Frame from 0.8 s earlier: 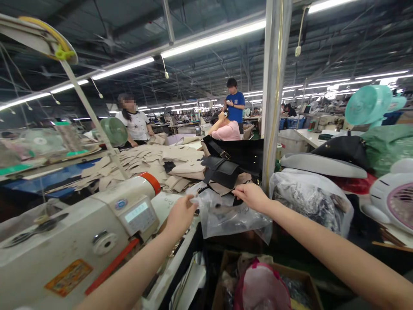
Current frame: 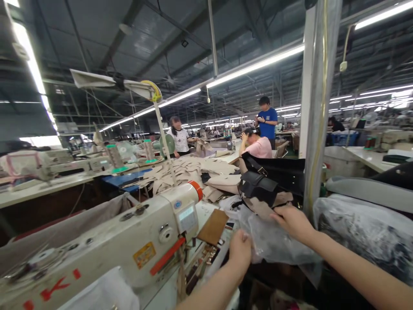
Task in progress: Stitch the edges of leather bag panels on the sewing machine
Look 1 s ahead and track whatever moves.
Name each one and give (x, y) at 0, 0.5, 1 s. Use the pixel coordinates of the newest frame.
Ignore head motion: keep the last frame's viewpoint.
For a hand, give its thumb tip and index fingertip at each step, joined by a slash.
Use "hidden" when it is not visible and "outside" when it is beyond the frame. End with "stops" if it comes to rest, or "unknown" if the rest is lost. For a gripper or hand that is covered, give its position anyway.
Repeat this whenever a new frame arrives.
clear plastic bag: (274, 239) (287, 260) (282, 250)
left hand: (251, 241)/(252, 242) (280, 268)/(283, 272) (261, 237)/(262, 239)
right hand: (273, 213)/(279, 222) (277, 220)/(276, 220) (303, 250)/(301, 252)

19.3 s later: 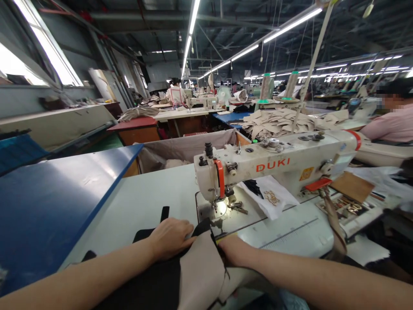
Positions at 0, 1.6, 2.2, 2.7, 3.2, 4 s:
black and beige leather bag panel: (177, 271) (152, 284) (153, 307) (140, 283) (150, 268) (160, 257)
left hand: (197, 237)/(187, 239) (210, 272)/(201, 260) (205, 282)/(201, 259) (202, 226)/(173, 240) (211, 244)/(196, 264) (203, 248)/(197, 261)

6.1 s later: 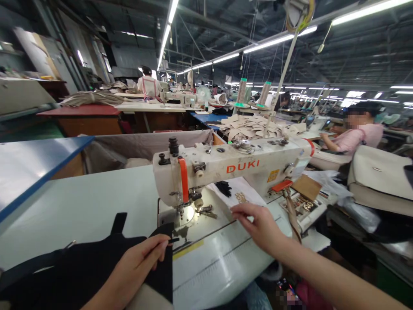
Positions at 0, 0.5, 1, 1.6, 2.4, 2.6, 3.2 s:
black and beige leather bag panel: (97, 276) (110, 260) (108, 261) (108, 264) outside outside outside
small gold metal ring: hidden hidden hidden hidden (207, 225) (195, 235) (179, 235)
right hand: (235, 214)/(227, 212) (238, 196)/(238, 200) (239, 195)/(237, 197) (237, 195)/(236, 197) (206, 227)/(204, 225) (192, 237)/(193, 234) (180, 233)/(183, 229)

